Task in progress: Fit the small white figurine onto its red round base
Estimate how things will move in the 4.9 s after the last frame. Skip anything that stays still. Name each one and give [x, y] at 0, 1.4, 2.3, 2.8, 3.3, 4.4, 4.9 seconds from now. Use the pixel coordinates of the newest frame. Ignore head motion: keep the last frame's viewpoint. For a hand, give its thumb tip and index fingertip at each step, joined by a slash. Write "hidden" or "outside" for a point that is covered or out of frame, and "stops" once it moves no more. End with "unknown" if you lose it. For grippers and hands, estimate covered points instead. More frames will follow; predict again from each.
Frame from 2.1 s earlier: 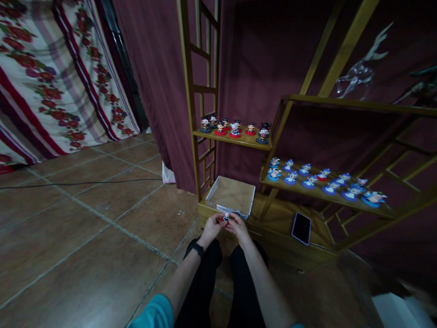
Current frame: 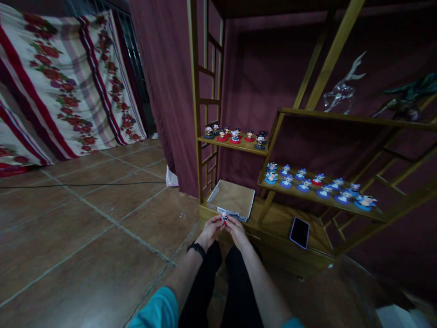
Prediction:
right hand: [227, 221]/[226, 216] [226, 219]/[226, 217] [229, 217]/[229, 214] [227, 218]/[226, 214] [229, 217]/[229, 214] [232, 215]/[231, 212] [233, 215]/[231, 214]

